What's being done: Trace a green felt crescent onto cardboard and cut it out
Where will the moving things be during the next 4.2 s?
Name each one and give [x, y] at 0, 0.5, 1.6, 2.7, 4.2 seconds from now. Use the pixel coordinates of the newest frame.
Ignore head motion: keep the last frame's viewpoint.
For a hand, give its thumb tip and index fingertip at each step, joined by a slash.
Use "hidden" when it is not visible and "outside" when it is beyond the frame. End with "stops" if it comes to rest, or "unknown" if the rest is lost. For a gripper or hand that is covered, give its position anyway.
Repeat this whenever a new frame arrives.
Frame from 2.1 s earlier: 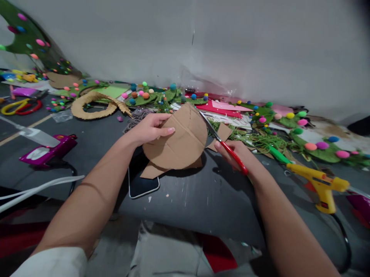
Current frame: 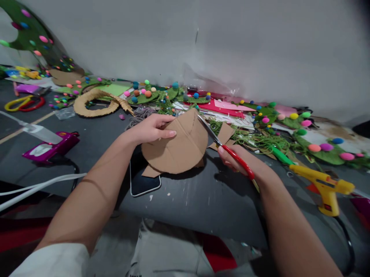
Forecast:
rounded brown cardboard piece: [180, 145] [182, 148] [180, 139] [209, 121] [206, 147]
large scissors with red and yellow handles: [224, 146] [221, 147] [228, 139] [262, 130] [262, 128]
left hand: [181, 137]/[185, 127] [181, 139]/[188, 130] [180, 131]/[183, 123] [194, 128]/[191, 123] [190, 138]/[191, 136]
right hand: [215, 149]/[229, 162] [210, 149]/[226, 162] [220, 139]/[229, 155] [229, 128]/[228, 131] [238, 129]/[235, 134]

